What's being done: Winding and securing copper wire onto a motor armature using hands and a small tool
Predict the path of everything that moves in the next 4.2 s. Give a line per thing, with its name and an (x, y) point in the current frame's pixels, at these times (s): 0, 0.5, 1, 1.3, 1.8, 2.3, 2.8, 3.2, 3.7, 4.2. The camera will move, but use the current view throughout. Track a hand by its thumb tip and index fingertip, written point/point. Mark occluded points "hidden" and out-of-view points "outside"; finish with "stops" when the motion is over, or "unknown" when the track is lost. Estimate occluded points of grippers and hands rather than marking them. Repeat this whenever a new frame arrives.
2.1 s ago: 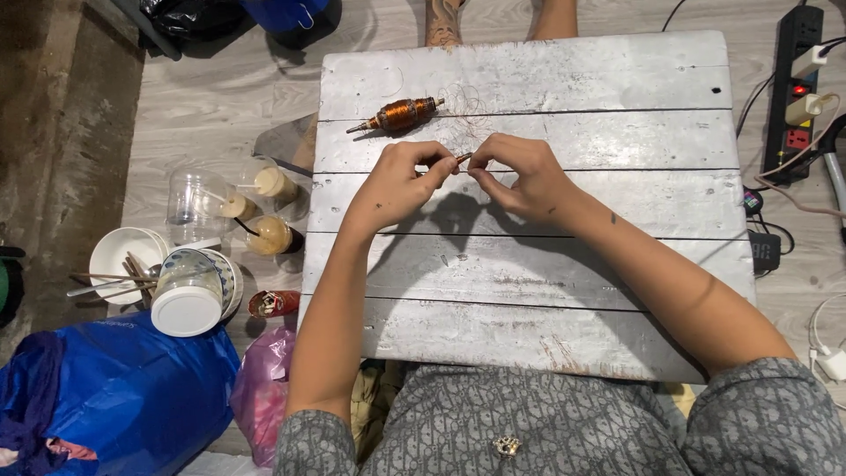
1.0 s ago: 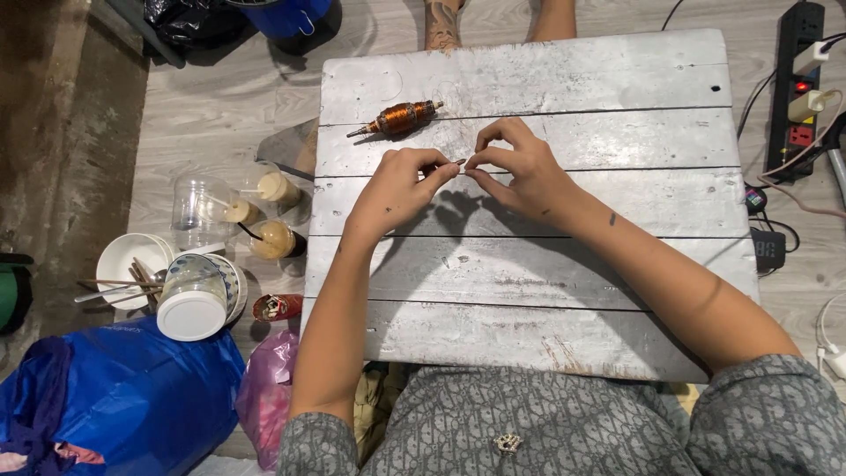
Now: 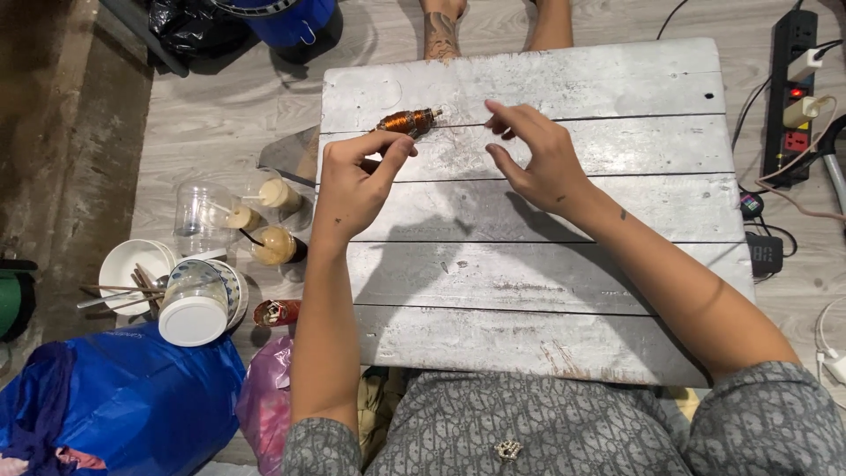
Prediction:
copper-wound motor armature: (402, 123) (402, 123) (402, 123) (402, 123) (402, 123) (402, 123) (402, 123) (402, 123) (391, 124) (389, 111)
orange and gray pen: (373, 159) (511, 193) (579, 179) (596, 181) (613, 195) (598, 228) (587, 232) (574, 197) stops
left hand: (405, 141)/(419, 146) (535, 183)/(538, 197) (578, 161)/(593, 174) (600, 162)/(617, 163) (594, 175)/(596, 199) (564, 224)/(552, 241) (501, 204)/(480, 224) (376, 141)/(380, 109) (387, 147)/(395, 109) (387, 136)/(396, 107)
right hand: (490, 140)/(483, 102) (556, 183)/(535, 197) (584, 200)/(589, 177) (597, 216)/(603, 185) (616, 211)/(612, 191) (590, 242)/(594, 235) (583, 247)/(587, 231) (540, 189)/(544, 167) (462, 196)/(467, 179) (475, 187)/(474, 178)

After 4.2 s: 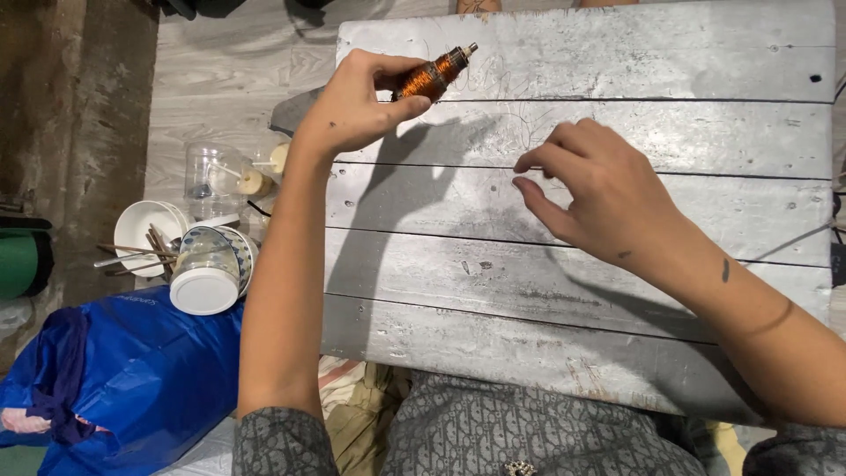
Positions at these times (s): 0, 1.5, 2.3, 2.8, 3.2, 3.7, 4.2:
copper-wound motor armature: (424, 82) (450, 93) (454, 80) (444, 75) (426, 77) (410, 90) (438, 120)
left hand: (418, 108)/(430, 71) (435, 91)/(460, 99) (427, 64)/(471, 67) (416, 57)/(463, 61) (407, 64)/(446, 73) (409, 99)/(414, 86) (430, 143)/(422, 101)
right hand: (524, 181)/(523, 169) (481, 155)/(479, 153) (477, 162)/(486, 164) (484, 167)/(488, 168) (489, 235)/(499, 228) (573, 256)/(572, 233) (648, 151)/(652, 144)

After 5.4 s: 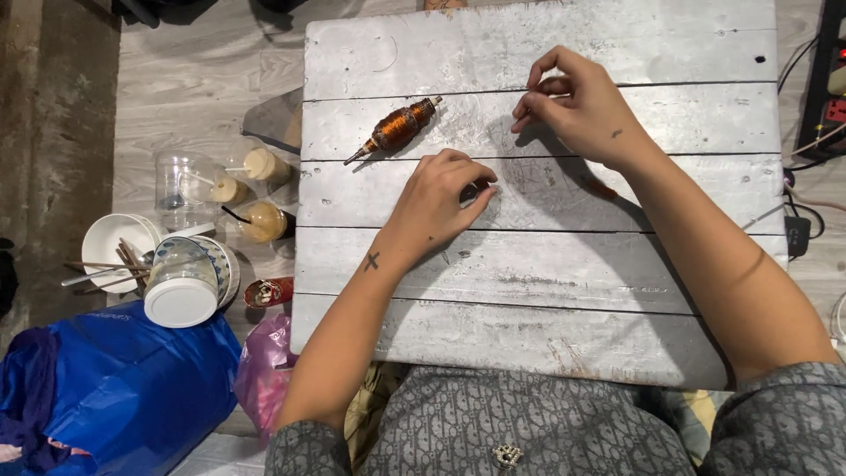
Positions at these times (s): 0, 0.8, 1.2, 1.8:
thin copper wire strand: (518, 136) (496, 162) (526, 160) (525, 168)
left hand: (489, 194)/(491, 180) (468, 160)/(464, 160) (517, 198)/(519, 160) (507, 182)/(500, 182)
right hand: (527, 99)/(534, 92) (505, 149)/(503, 142) (517, 148)/(509, 135) (523, 149)/(503, 114)

